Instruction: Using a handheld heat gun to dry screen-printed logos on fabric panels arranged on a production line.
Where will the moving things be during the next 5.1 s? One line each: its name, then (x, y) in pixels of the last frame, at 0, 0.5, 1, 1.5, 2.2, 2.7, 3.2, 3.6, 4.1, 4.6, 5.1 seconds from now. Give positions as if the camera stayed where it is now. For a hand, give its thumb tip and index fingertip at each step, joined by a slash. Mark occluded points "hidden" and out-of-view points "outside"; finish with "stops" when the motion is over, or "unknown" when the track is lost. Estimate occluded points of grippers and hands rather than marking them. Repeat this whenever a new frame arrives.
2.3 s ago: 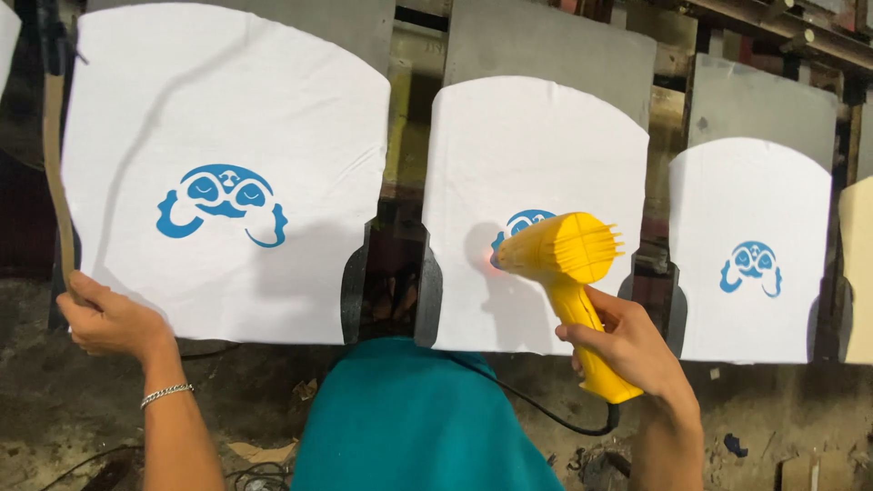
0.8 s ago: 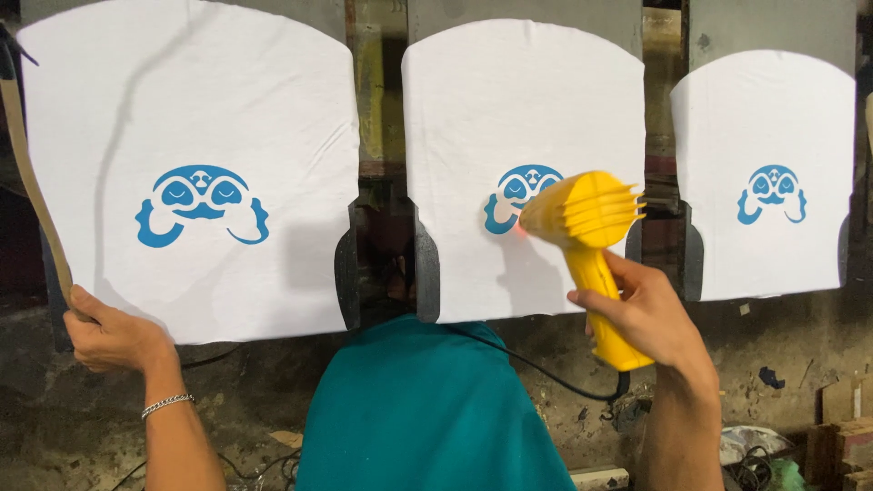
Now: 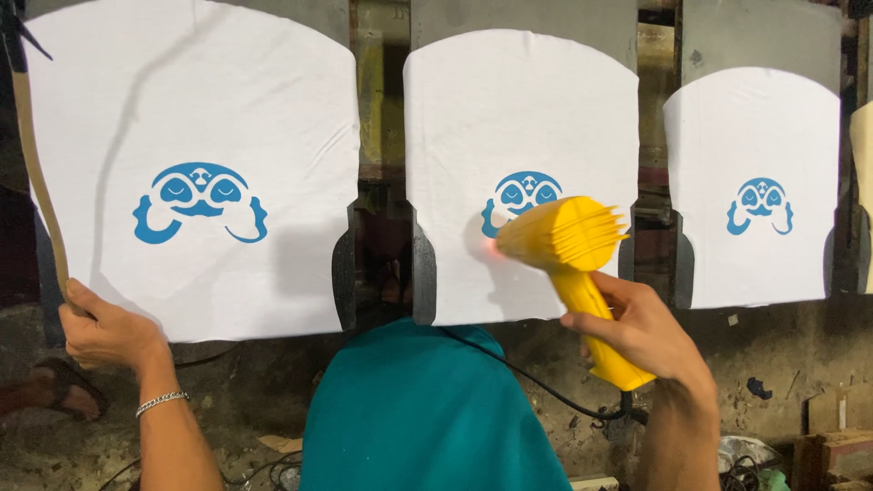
yellow heat gun: (570, 259) (582, 204) (591, 206) (564, 188) (594, 174) (616, 198) (619, 181) (635, 191) (609, 228) (584, 232) (637, 243)
beige cable with black tape: (30, 150) (40, 150) (38, 142) (38, 129) (29, 123) (20, 119) (28, 119) (32, 121) (27, 121) (27, 123) (41, 214)
left hand: (66, 285)/(101, 313) (72, 287)/(103, 314) (69, 284)/(99, 305) (68, 283)/(102, 312) (63, 281)/(91, 305) (56, 281)/(86, 299) (64, 280)/(94, 305) (65, 280)/(95, 302) (62, 280)/(93, 305) stops
right hand: (564, 322)/(563, 308) (568, 261)/(572, 253) (580, 264)/(580, 254) (550, 247)/(546, 230) (576, 229)/(573, 219) (598, 248)/(596, 240) (599, 230)/(597, 222) (610, 235)/(612, 231) (593, 278)/(592, 270) (569, 285)/(569, 280) (612, 288)/(617, 288)

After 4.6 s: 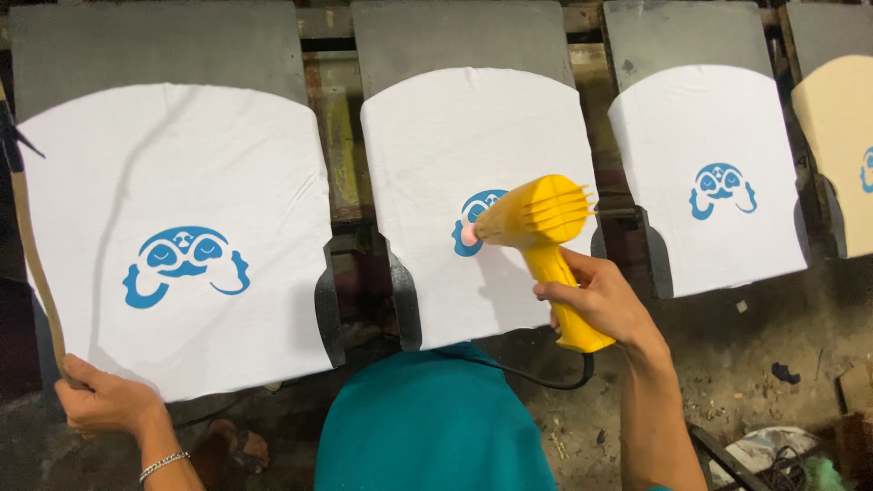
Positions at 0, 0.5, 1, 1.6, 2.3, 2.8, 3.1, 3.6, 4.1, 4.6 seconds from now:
yellow heat gun: (542, 239) (595, 241) (594, 207) (603, 247) (806, 219) (759, 233) (673, 229) (532, 222) (527, 220) (533, 199)
beige cable with black tape: (23, 215) (39, 298) (42, 317) (47, 340) (366, 418) (477, 434) (252, 425) (162, 325) (196, 242) (231, 224)
left hand: (62, 359)/(95, 381) (61, 362)/(91, 381) (59, 363)/(90, 386) (56, 363)/(84, 388) (462, 488)/(456, 477) outside/(531, 478) (348, 467)/(365, 445) (217, 383)/(242, 388) (232, 325)/(250, 340) (245, 313)/(259, 331)
right hand: (536, 290)/(537, 286) (579, 287)/(585, 287) (581, 258)/(580, 247) (596, 298)/(591, 286) (835, 268)/(816, 263) (788, 274)/(760, 261) (685, 266)/(679, 260) (537, 255)/(534, 244) (531, 255)/(533, 252) (531, 231)/(530, 222)

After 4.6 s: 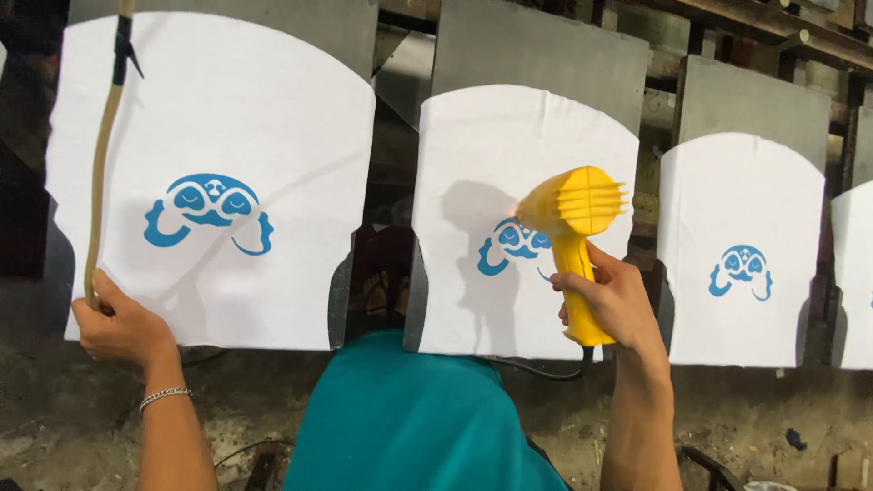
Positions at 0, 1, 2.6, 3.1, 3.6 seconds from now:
yellow heat gun: (570, 229) (583, 246) (649, 272) (638, 301) (536, 313)
beige cable with black tape: (105, 136) (118, 121) (126, 111) (126, 116) (126, 120)
left hand: (91, 275)/(112, 306) (89, 284)/(105, 298) (98, 297)/(97, 303) unknown
right hand: (553, 280)/(553, 263) (577, 302)/(566, 275) (631, 317)/(624, 299) (626, 349)/(613, 314) (525, 366)/(515, 326)

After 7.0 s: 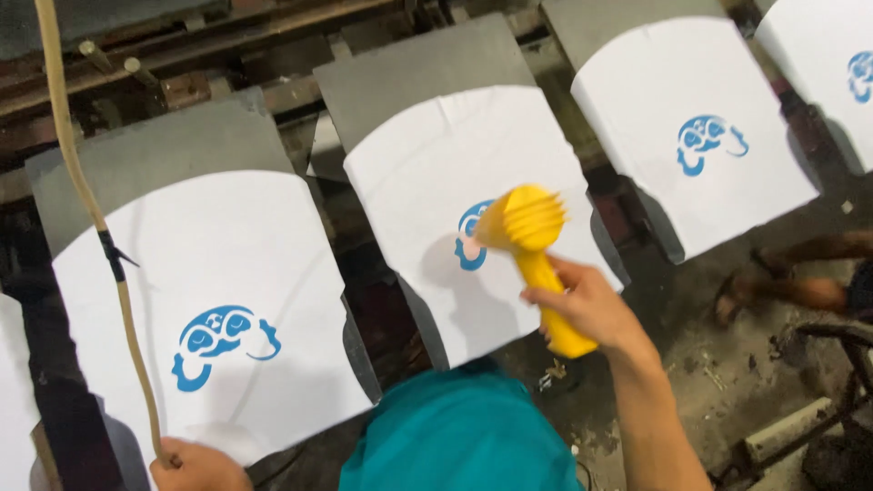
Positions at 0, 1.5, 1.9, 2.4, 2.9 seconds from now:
yellow heat gun: (528, 248) (568, 209) (572, 212) (586, 238) (595, 245)
beige cable with black tape: (123, 289) (130, 297) (133, 297) (138, 289) (170, 291)
left hand: (160, 442)/(172, 453) (180, 445)/(173, 446) (169, 435)/(186, 448) (173, 432)/(190, 442) (192, 430)/(211, 440)
right hand: (526, 295)/(519, 274) (562, 254)/(555, 223) (566, 258)/(559, 231) (585, 285)/(577, 270) (599, 292)/(585, 272)

